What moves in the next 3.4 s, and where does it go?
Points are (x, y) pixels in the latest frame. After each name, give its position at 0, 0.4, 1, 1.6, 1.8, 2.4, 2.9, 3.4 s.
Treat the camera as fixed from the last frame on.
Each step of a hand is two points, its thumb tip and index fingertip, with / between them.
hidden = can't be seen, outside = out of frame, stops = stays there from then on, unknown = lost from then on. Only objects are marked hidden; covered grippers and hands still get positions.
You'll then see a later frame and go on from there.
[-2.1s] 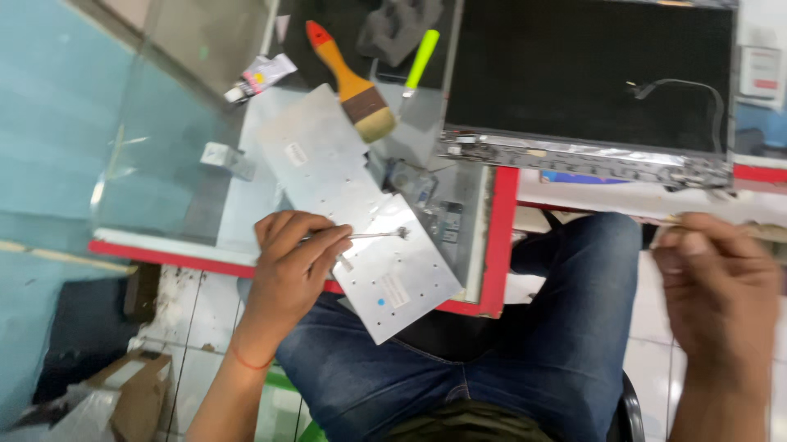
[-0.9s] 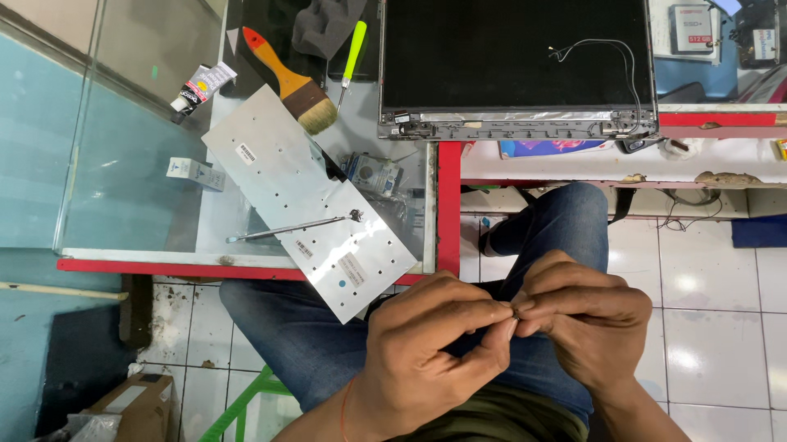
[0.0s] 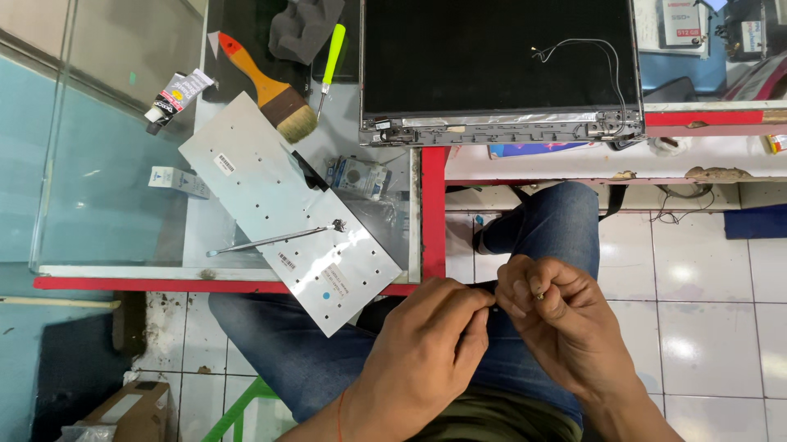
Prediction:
tiny brass threaded insert: (539, 296) (538, 281) (517, 252) (431, 129) (420, 126) (406, 118) (415, 128) hidden
left hand: (483, 313)/(489, 307) (535, 277)/(527, 268) (487, 262)/(483, 256) (316, 110)/(312, 83) (237, 43)/(232, 23) (217, 28)/(204, 0) (213, 28)/(195, 4) (225, 37)/(204, 10)
right hand: (544, 292)/(537, 302) (541, 285)/(540, 294) (526, 254)/(527, 251) (440, 136)/(431, 120) (433, 117)/(424, 123) (423, 119)/(407, 120) (427, 133)/(416, 117) (420, 139)/(413, 87)

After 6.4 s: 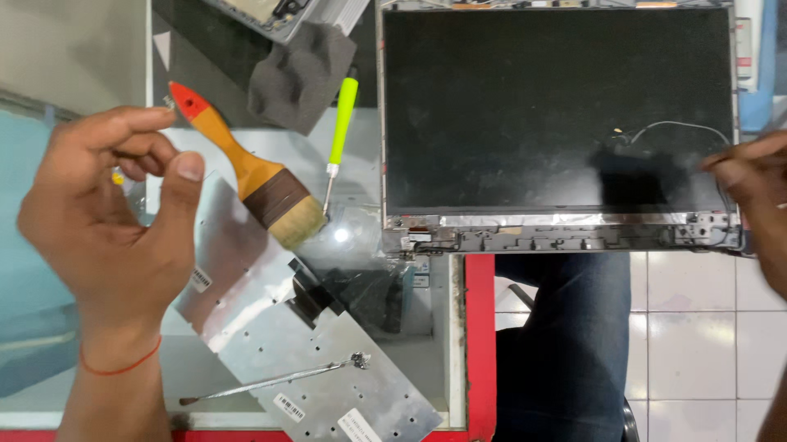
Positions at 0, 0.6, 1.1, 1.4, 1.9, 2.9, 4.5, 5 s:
left hand: (191, 143)/(164, 118) (212, 156)/(193, 123) (204, 154)/(192, 125) (209, 155)/(194, 124) (207, 155)/(192, 125) (195, 153)/(176, 120) (168, 151)/(165, 182) (178, 149)/(147, 115)
right hand: (674, 185)/(683, 164) (439, 232)/(434, 229) (482, 216)/(448, 221) (468, 226)/(441, 228) (467, 242)/(444, 238) (494, 211)/(455, 223) outside outside

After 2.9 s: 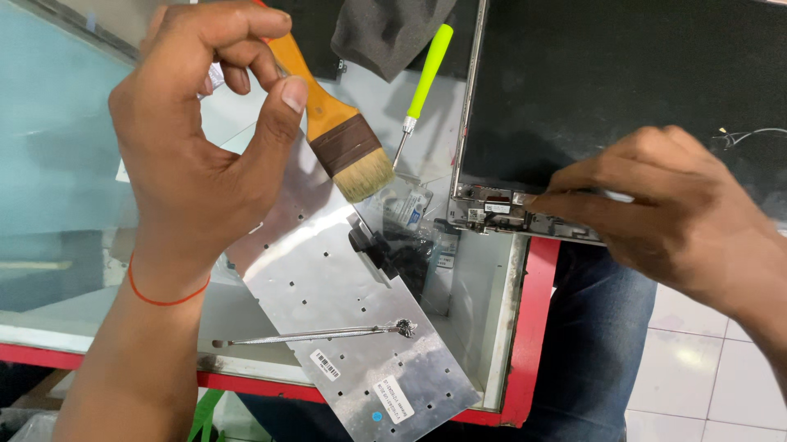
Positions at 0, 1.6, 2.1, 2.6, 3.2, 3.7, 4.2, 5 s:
left hand: (292, 77)/(278, 35) (225, 81)/(212, 116) (253, 75)/(224, 32) (295, 76)/(280, 35) (289, 83)/(278, 34) (284, 86)/(274, 33) (282, 87)/(269, 33) (288, 95)/(276, 39)
right hand: (574, 196)/(532, 202) outside outside (542, 189)/(549, 185) (510, 192)/(464, 190) (506, 192)/(466, 193) (513, 189)/(477, 191) (503, 206)/(465, 197)

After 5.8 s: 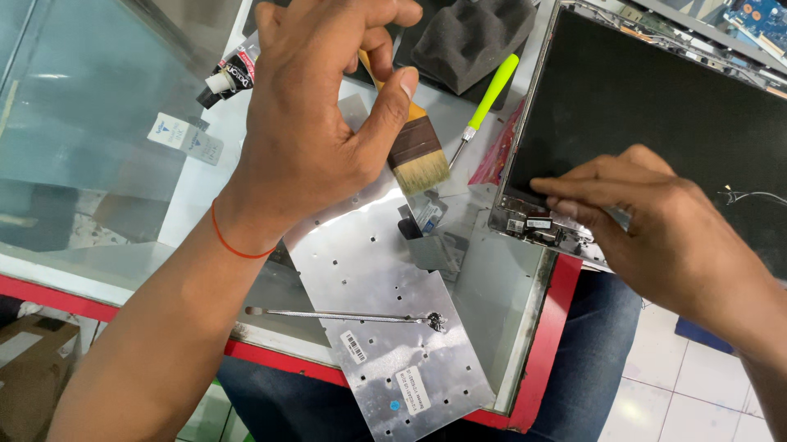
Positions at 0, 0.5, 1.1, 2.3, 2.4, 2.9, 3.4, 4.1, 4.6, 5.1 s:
thin metal spatula tool: (338, 316) (338, 316) (338, 316) (338, 316) (338, 316) (357, 302) (374, 331) (376, 341) (377, 337) (377, 349)
left hand: (404, 80)/(416, 26) (409, 78)/(415, 28) (405, 58)/(402, 11) outside/(174, 70) (209, 113)/(213, 128) (366, 329)/(356, 333) (367, 358)/(369, 380) (366, 362)/(386, 368) (378, 358)/(391, 362) (376, 375)/(386, 369)
right hand: (567, 212)/(534, 183) (514, 210)/(517, 130) (511, 212)/(515, 103) (680, 387)/(647, 397) (678, 386)/(655, 380) (473, 432)/(469, 408) (474, 427)/(476, 399) (468, 421)/(471, 392) stops

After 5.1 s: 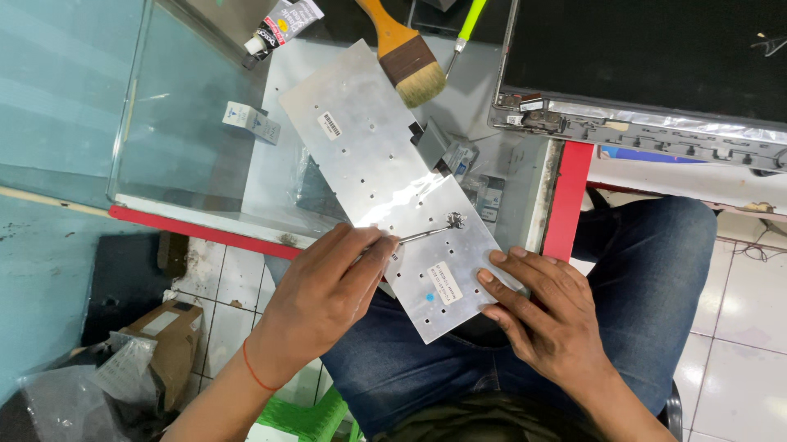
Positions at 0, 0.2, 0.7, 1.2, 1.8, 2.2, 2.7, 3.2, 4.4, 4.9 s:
thin metal spatula tool: (395, 242) (398, 244) (397, 243) (397, 246) (481, 268) (702, 200) (751, 138) (746, 144) outside outside
laptop keyboard with silver backplate: (387, 189) (388, 189) (388, 191) (390, 192) (417, 144) stops
left hand: (387, 248)/(392, 239) (394, 249)/(399, 242) (395, 247)/(396, 242) (397, 253)/(402, 243) (482, 278)/(490, 267) (728, 211)/(729, 197) (752, 144)/outside (744, 140)/(783, 135) outside outside
right hand: (484, 307)/(483, 276) (484, 307)/(483, 277) (484, 308)/(484, 278) (484, 307)/(482, 278) (611, 296)/(592, 288) outside outside outside outside/(762, 182) outside/(772, 187)

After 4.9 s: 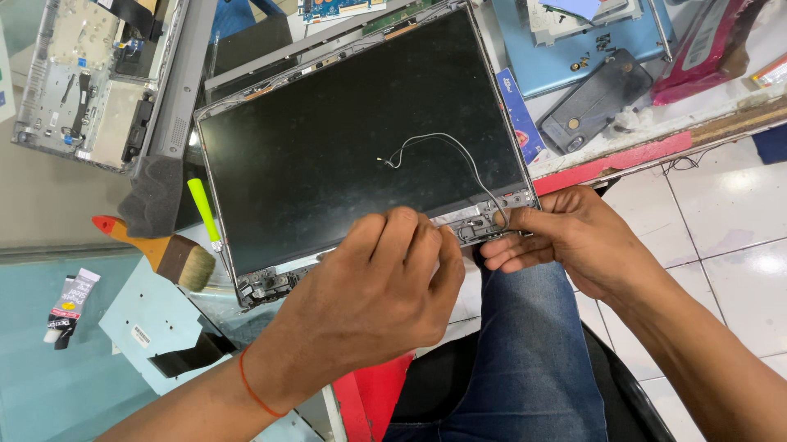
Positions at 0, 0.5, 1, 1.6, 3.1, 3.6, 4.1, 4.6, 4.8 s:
thin metal spatula tool: (455, 223) (452, 226) (445, 226) (216, 410) outside outside (368, 309) (445, 225) (444, 222)
laptop keyboard with silver backplate: (168, 354) (168, 354) (168, 354) (168, 354) (194, 383) (183, 365) stops
left hand: (431, 242)/(431, 236) (423, 252)/(420, 246) (424, 255)/(408, 261) (205, 431)/(205, 424) outside outside (350, 341)/(371, 310) (413, 249)/(439, 225) (408, 248)/(439, 223)
right hand: (499, 214)/(490, 235) (498, 214)/(489, 234) (497, 213)/(489, 235) (582, 210)/(493, 253) outside/(280, 437) outside/(278, 440) (575, 239)/(545, 244) (521, 195)/(504, 230) (511, 197)/(501, 230)

